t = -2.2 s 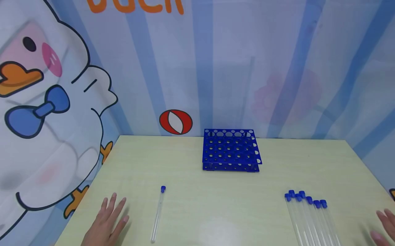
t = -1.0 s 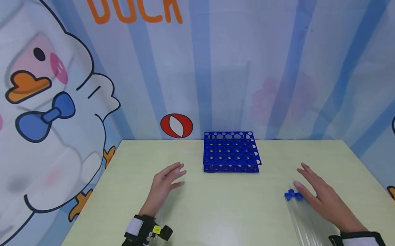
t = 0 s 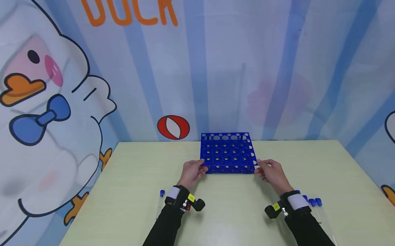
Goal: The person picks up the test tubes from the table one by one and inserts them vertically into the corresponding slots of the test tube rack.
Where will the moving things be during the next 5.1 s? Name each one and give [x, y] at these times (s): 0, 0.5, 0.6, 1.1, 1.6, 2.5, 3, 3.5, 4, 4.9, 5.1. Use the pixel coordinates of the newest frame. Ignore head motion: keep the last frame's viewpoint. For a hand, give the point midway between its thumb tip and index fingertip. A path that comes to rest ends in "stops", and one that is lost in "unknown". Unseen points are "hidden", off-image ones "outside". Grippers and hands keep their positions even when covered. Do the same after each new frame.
blue test tube rack: [228, 153] [228, 155] [228, 157] [229, 171] [231, 188] [233, 214] stops
left hand: [203, 158] [203, 161] [203, 164] [203, 181] [202, 200] [200, 230] [200, 231] [200, 233] [199, 231] [160, 199] [163, 198]
right hand: [253, 159] [252, 164] [252, 166] [257, 182] [262, 203] [267, 237] [264, 220] [258, 200] stops

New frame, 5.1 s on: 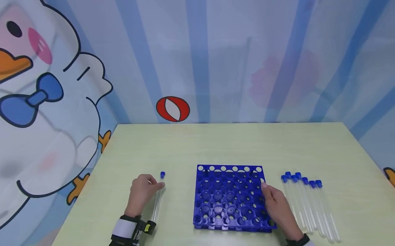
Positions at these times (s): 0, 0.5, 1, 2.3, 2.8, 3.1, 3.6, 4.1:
clear test tube with blue cap: [159, 198] [158, 198] [166, 184] [192, 151] [198, 161] [199, 163] stops
left hand: [164, 181] [164, 185] [169, 171] [192, 146] [198, 151] [200, 153] [200, 155] [198, 165]

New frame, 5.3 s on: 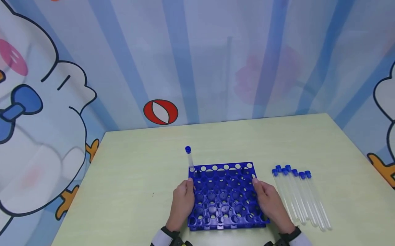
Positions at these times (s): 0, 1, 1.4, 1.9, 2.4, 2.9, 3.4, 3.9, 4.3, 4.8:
clear test tube with blue cap: [282, 195] [282, 195] [280, 195] [277, 197] [276, 182] [251, 161] [236, 156] [217, 153] [205, 156] [202, 163]
right hand: [251, 181] [273, 182] [275, 189] [272, 192] [266, 174] [246, 156] [232, 152] [215, 150] [204, 152] [203, 154]

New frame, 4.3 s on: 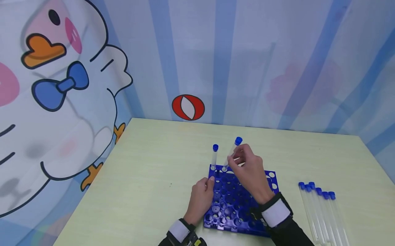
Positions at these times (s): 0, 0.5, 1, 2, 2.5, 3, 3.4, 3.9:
clear test tube with blue cap: [231, 156] [226, 163] [225, 164] [225, 168] stops
right hand: [228, 152] [226, 155] [224, 157] [228, 162] [264, 176] [305, 204] [303, 213] [298, 213]

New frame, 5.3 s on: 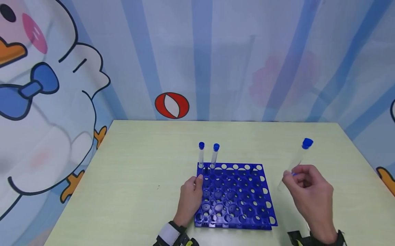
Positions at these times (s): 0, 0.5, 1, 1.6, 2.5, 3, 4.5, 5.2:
clear test tube with blue cap: [293, 166] [273, 160] [238, 152] [229, 154] [224, 163] stops
right hand: [281, 168] [261, 163] [233, 156] [224, 155] [222, 156] [224, 158] [291, 194] [289, 195]

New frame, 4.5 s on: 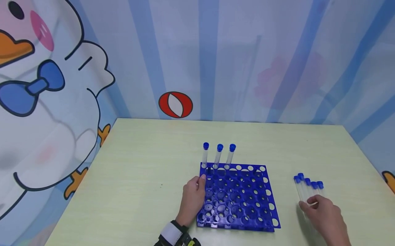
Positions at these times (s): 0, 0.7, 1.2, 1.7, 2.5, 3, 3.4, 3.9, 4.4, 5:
clear test tube with blue cap: [304, 203] [302, 203] [301, 199] [296, 187] [271, 162] [258, 157] [250, 154] [243, 156] [239, 162] [238, 164]
right hand: [295, 197] [293, 197] [291, 194] [286, 180] [264, 160] [251, 157] [243, 154] [239, 156] stops

